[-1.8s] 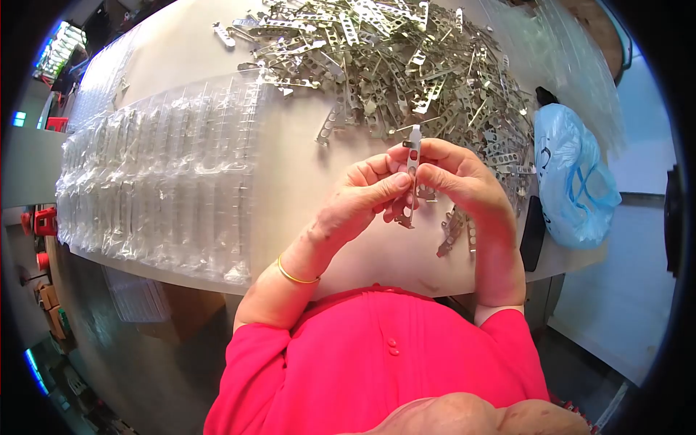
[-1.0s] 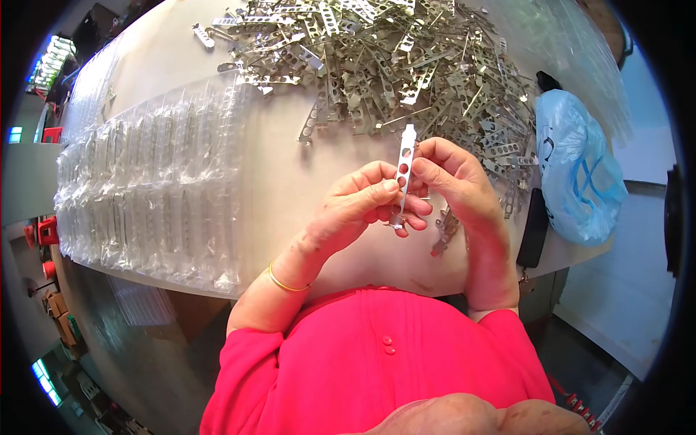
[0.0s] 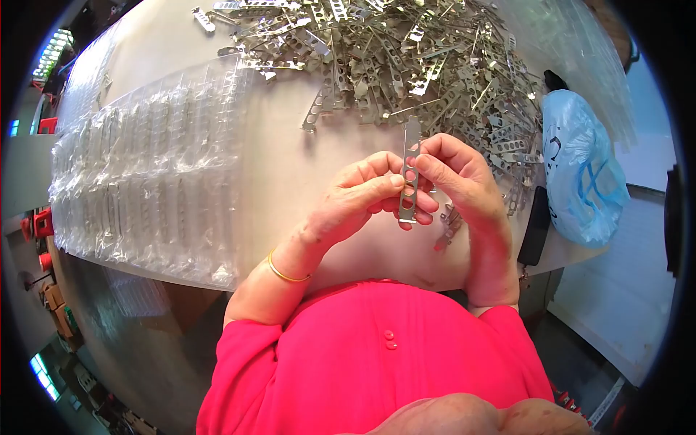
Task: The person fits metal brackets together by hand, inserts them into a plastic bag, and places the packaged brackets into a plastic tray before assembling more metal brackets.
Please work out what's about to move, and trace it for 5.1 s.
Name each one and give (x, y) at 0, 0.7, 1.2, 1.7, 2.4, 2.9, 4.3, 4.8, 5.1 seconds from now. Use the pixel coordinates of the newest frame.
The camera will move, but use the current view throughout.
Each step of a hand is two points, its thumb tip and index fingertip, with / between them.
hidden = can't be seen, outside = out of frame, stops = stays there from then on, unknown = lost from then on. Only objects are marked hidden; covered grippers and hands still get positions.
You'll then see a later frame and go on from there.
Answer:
perforated metal bracket: (410, 171) (409, 175) (398, 167) (371, 147) (369, 149) (370, 152) (389, 170) (374, 158) (372, 157)
perforated metal bracket: hidden hidden hidden hidden hidden hidden (440, 201) (422, 189) (420, 180)
left hand: (399, 174)/(414, 179) (406, 180)/(409, 179) (403, 175)/(413, 179) (377, 151)/(386, 157) (374, 145)/(382, 151) (377, 149)/(384, 153) (395, 167)/(400, 179) (387, 165)/(387, 167) (387, 166)/(386, 164)
right hand: (424, 158)/(419, 162) (423, 165)/(416, 162) (419, 169)/(413, 167) (491, 159)/(488, 154) (476, 215)/(486, 200) (482, 219)/(486, 204) (462, 206)/(464, 206) (439, 204)/(438, 200) (438, 309)/(459, 283)

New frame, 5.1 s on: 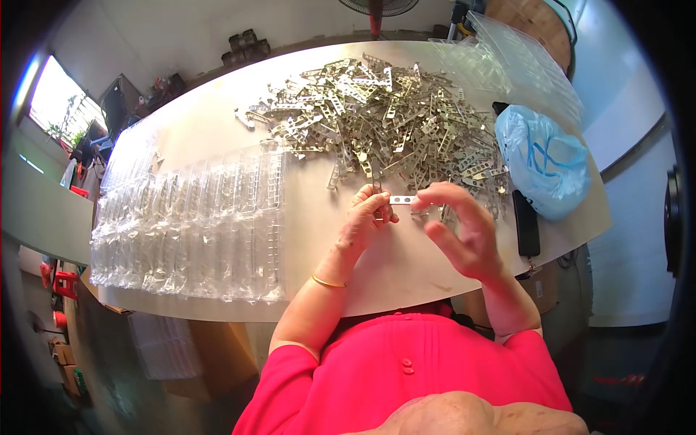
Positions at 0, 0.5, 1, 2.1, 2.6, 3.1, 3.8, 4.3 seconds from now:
perforated metal bracket: (376, 192) (378, 190) (380, 191) (376, 183) (375, 182) (387, 200) stops
perforated metal bracket: (411, 200) (414, 199) (418, 202) (409, 198) (425, 196) (410, 191) (403, 198) (404, 199)
left hand: (387, 196)/(387, 195) (387, 194)/(387, 195) (391, 197)/(389, 197) (386, 188)/(385, 190) (374, 181)/(383, 182) (384, 199)/(389, 202) stops
right hand: (429, 232)/(428, 201) (561, 395)/(522, 388) (551, 416)/outside (431, 180)/(428, 172) (431, 195)/(428, 197) (414, 191)/(412, 192) (406, 199)/(404, 199) (408, 198)/(405, 198)

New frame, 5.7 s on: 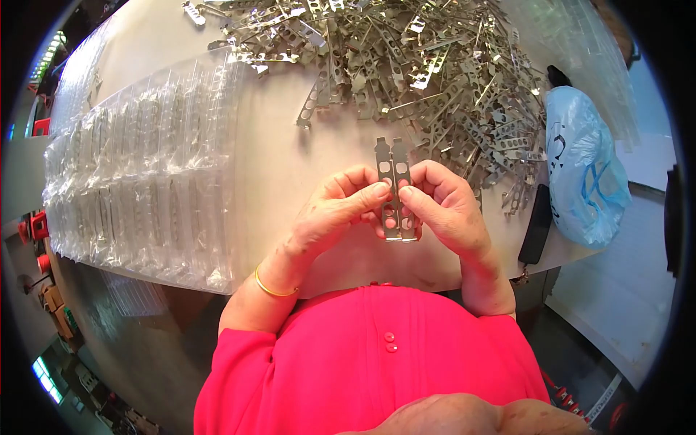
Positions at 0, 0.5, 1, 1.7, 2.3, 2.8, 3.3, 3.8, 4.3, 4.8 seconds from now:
perforated metal bracket: (386, 188) (387, 191) (387, 191) (388, 191) (394, 196) (392, 190) (402, 198) (414, 193) (408, 195) (406, 200)
perforated metal bracket: (403, 188) (403, 191) (403, 191) (405, 190) (401, 194) (391, 186) (389, 190) (388, 189) (388, 194) (390, 199)
left hand: (384, 185)/(387, 192) (387, 187)/(390, 194) (386, 190)/(391, 196) (387, 188)/(392, 195) (391, 196)/(399, 200) (389, 193)/(400, 194) (389, 195)/(397, 196) (388, 194)/(384, 158) (385, 189)/(387, 183) (390, 191)/(390, 187)
right hand: (409, 189)/(402, 188) (408, 190)/(403, 189) (408, 192)/(405, 191) (409, 190)/(405, 189) (406, 187)/(399, 182) (413, 181)/(409, 175) (411, 199)/(415, 197) (425, 181)/(426, 179) (416, 183)/(419, 182) (414, 188)/(417, 186)

